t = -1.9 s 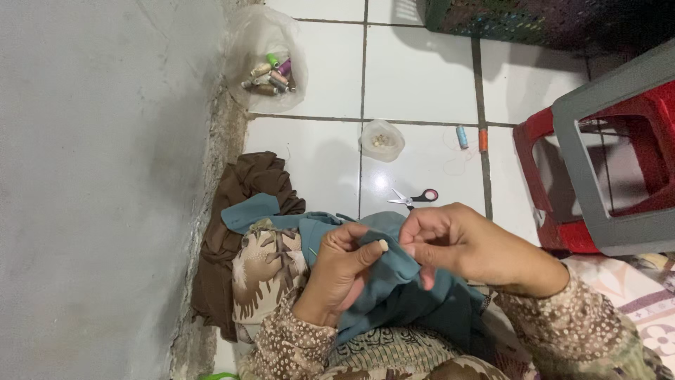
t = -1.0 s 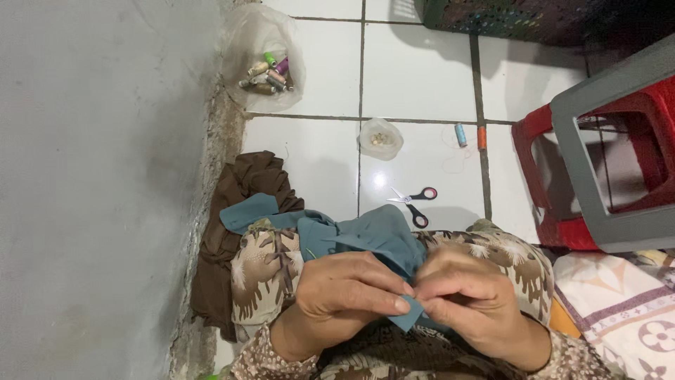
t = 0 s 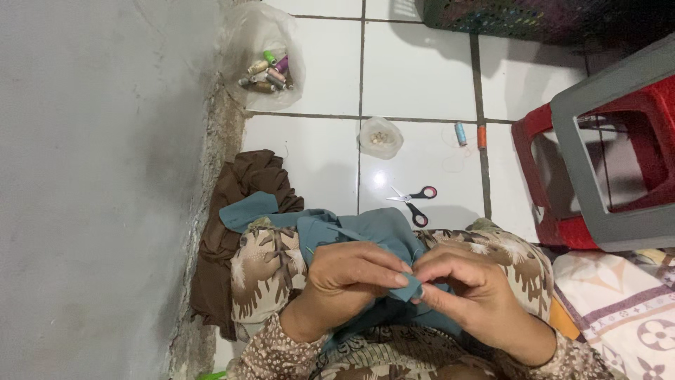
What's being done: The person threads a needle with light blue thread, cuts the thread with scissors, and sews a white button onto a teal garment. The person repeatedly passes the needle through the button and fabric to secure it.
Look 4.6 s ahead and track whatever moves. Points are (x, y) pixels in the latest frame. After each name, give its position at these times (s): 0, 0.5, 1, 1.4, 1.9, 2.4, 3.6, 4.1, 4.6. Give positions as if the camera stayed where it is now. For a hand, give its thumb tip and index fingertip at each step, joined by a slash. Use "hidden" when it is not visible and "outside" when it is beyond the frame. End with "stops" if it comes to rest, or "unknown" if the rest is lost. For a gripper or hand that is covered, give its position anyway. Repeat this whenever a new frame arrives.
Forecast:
teal garment: (374, 237) (374, 235) (386, 275) (392, 273) (399, 270) (405, 270) (396, 277) (391, 278) (381, 278)
needle with light blue thread: (411, 274) (411, 274) (409, 252) (403, 243) (399, 237) (417, 252) (396, 231) (371, 231) (365, 226)
left hand: (397, 282)/(401, 281) (394, 285)/(399, 282) (393, 256)/(395, 251) (393, 253)/(393, 245) (402, 254)/(397, 247) (408, 262)/(402, 254) (375, 254)/(367, 249) (374, 255)/(367, 244) (350, 238)/(343, 230)
right hand: (421, 292)/(418, 285) (423, 291)/(418, 284) (416, 268)/(414, 262) (413, 263)/(409, 255) (416, 261)/(418, 249) (415, 263)/(429, 252) (412, 233)/(395, 227) (375, 227)/(377, 237) (452, 114)/(460, 140)

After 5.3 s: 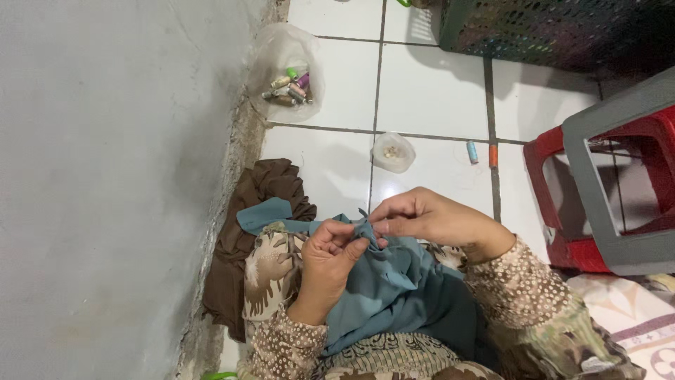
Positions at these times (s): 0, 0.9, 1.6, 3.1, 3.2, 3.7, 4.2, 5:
teal garment: (390, 283) (391, 284) (389, 284) (388, 284) (389, 282) (382, 283) (376, 283) (374, 287)
needle with light blue thread: (372, 225) (373, 224) (383, 218) hidden hidden (389, 252) (385, 262) (381, 269)
left hand: (365, 241)/(360, 235) (369, 245)/(365, 236) (361, 245)/(356, 235) (357, 243)/(350, 233) (360, 241)/(355, 232) (366, 257)/(360, 243) (364, 264)/(359, 251) (364, 268)/(358, 257)
right hand: (382, 227)/(370, 229) (379, 225)/(375, 234) (389, 219)/(395, 233) (433, 175)/(437, 166) (424, 200)/(414, 192) (406, 265)/(404, 249) (399, 277)/(396, 263) (392, 282)/(390, 274)

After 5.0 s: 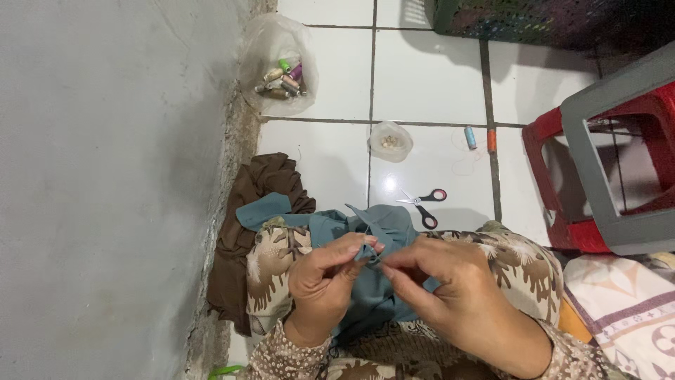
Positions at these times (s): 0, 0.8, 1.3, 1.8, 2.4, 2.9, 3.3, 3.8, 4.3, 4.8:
teal garment: (371, 280) (372, 280) (374, 242) (373, 240) (374, 273) (389, 275) stops
needle with light blue thread: (378, 262) (379, 265) (384, 275) (395, 280) (387, 261) (367, 224) (397, 158) (385, 197) (373, 232) (430, 182)
left hand: (362, 261)/(354, 251) (367, 261)/(362, 257) (369, 276)/(371, 269) (372, 273)/(372, 267) (371, 259)/(368, 258) (366, 246)/(362, 238) (352, 239)/(347, 232) (345, 243)/(340, 233) (354, 249)/(351, 240) (346, 246)/(342, 237)
right hand: (389, 275)/(386, 267) (391, 276)/(387, 273) (396, 287)/(394, 282) (406, 290)/(405, 292) (396, 274)/(393, 278) (373, 225)/(371, 232) (435, 136)/(433, 146) (491, 128)/(490, 131) (389, 229)/(359, 228) (435, 174)/(437, 181)

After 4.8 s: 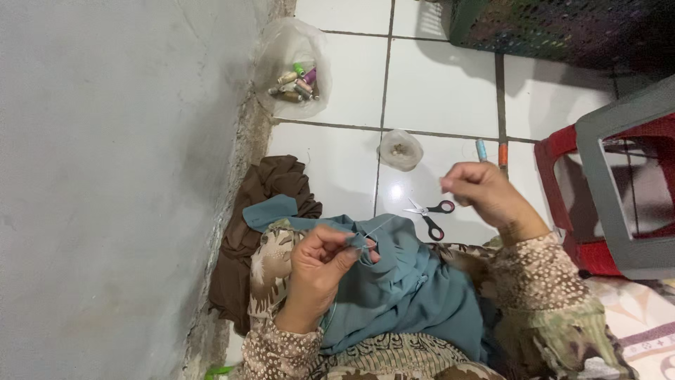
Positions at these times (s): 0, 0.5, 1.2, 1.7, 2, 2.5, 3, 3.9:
teal garment: (392, 283) (395, 283) (394, 288) (392, 288) (391, 286) (391, 286) (387, 284) (369, 277)
needle with light blue thread: (439, 191) (427, 194) (403, 201) (401, 199) (401, 200) (394, 221) (388, 241) (377, 275)
left hand: (354, 250)/(350, 242) (357, 246)/(352, 238) (368, 258)/(366, 245) (376, 253)/(377, 249) (371, 253)/(372, 251) (365, 244)/(364, 238) (361, 239)/(361, 222) (364, 254)/(371, 268)
right hand: (444, 184)/(445, 191) (407, 206)/(393, 188) (415, 198)/(418, 219) (410, 196)/(420, 221) (412, 198)/(427, 224) (393, 238)/(408, 229) (398, 263)/(394, 258) (392, 275)/(382, 267)

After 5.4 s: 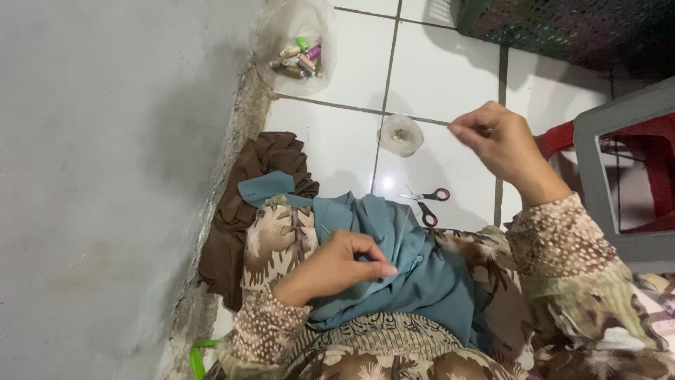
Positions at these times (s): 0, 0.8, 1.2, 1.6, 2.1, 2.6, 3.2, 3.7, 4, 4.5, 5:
teal garment: (401, 259) (392, 264) (383, 276) (387, 264) (387, 249) (387, 249) (387, 249) (378, 239) (396, 227) (441, 227) (426, 251)
needle with light blue thread: (443, 125) (414, 199) (400, 237) (462, 145) (391, 305) (454, 202) (502, 125) (504, 132) (505, 137) (507, 149) (465, 165)
white button: hidden hidden hidden hidden hidden hidden hidden hidden (386, 188) (427, 233) (392, 217)
left hand: (390, 272)/(384, 272) (374, 234)/(392, 248) (390, 263)/(388, 260) (359, 288)/(357, 267) (367, 263)/(397, 286) (429, 283)/(445, 296) (425, 318)/(422, 321) (439, 324)/(439, 308) (349, 189)/(354, 178) (396, 203)/(393, 193) (384, 218)/(401, 228)
right hand: (457, 134)/(453, 133) (426, 227)/(417, 243) (413, 206)/(402, 216) (471, 132)/(467, 145) (397, 334)/(407, 356) (545, 205)/(522, 243) (515, 115)/(515, 127) (385, 193)/(392, 191) (422, 166)/(446, 169) (472, 169)/(502, 172) (419, 157)/(442, 162)

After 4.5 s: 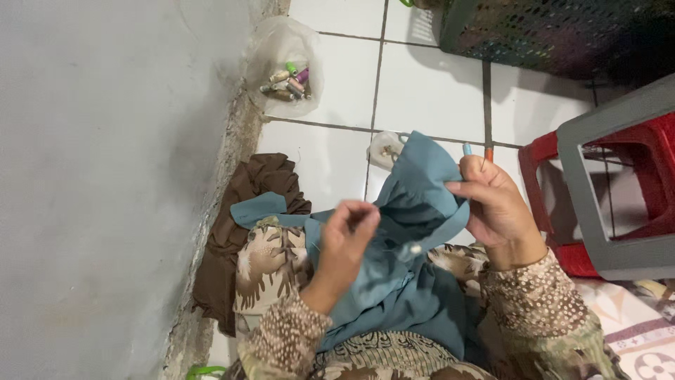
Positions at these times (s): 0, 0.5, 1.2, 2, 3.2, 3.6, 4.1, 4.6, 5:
teal garment: (395, 259) (393, 276) (377, 284) (374, 292) (378, 292) (381, 288) (382, 288) (382, 283) (377, 279)
needle with light blue thread: (484, 164) (445, 182) (390, 207) hidden hidden hidden hidden hidden hidden
white button: (415, 249) (380, 235) (354, 232) (374, 245) (393, 249) (395, 246) hidden hidden hidden
left hand: (383, 221)/(380, 211) (372, 236)/(390, 244) (342, 240)/(363, 241) (375, 248)/(368, 239) (391, 253)/(392, 240) (394, 252)/(391, 242) (391, 253)/(385, 230) (385, 242)/(385, 230) (364, 231)/(367, 233)
right hand: (453, 184)/(481, 186) (403, 175)/(424, 179) (364, 230)/(392, 234) (401, 251)/(442, 267) (415, 254)/(457, 265) (420, 256)/(458, 256) (413, 236)/(452, 234) (397, 217)/(429, 209) (390, 221)/(423, 223)

